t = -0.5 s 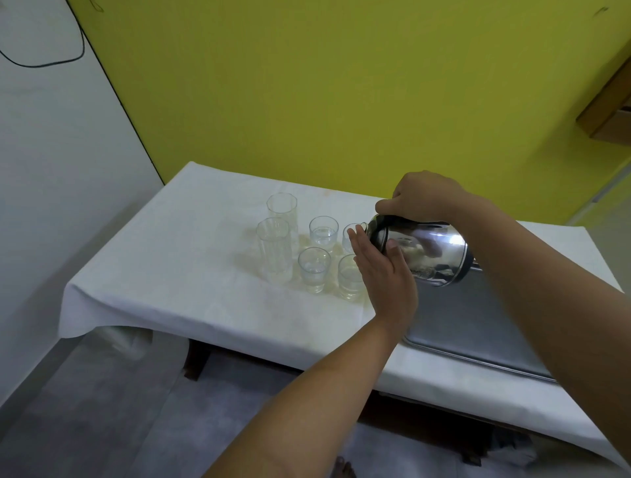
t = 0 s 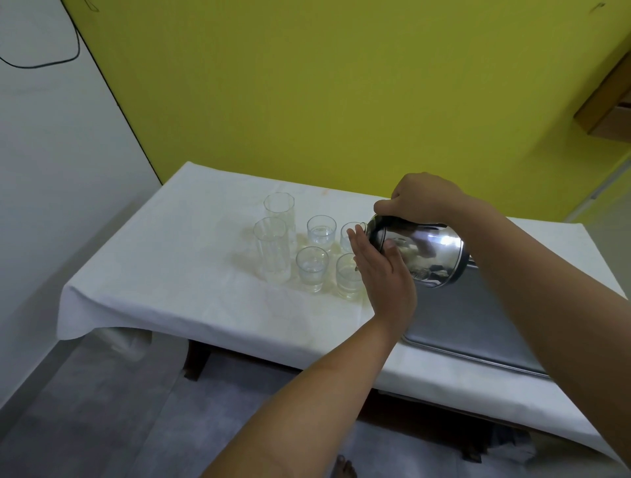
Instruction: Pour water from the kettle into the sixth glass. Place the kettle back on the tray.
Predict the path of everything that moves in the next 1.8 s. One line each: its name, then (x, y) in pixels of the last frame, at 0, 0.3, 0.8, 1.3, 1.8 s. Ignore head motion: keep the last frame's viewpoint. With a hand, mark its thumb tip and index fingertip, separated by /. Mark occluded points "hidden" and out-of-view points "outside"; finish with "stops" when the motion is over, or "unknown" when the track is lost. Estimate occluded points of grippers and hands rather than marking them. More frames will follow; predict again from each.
stainless steel kettle with black handle: (420, 250) (420, 255) (430, 282) (476, 293) (519, 285)
left hand: (385, 242)/(357, 225) (387, 243)/(360, 223) (410, 253)/(401, 219) (476, 272)/(487, 236) (523, 271)/(539, 240)
right hand: (377, 205)/(409, 212) (385, 207)/(415, 218) (444, 232)/(457, 264) (520, 281)/(494, 317) (561, 285)/(542, 312)

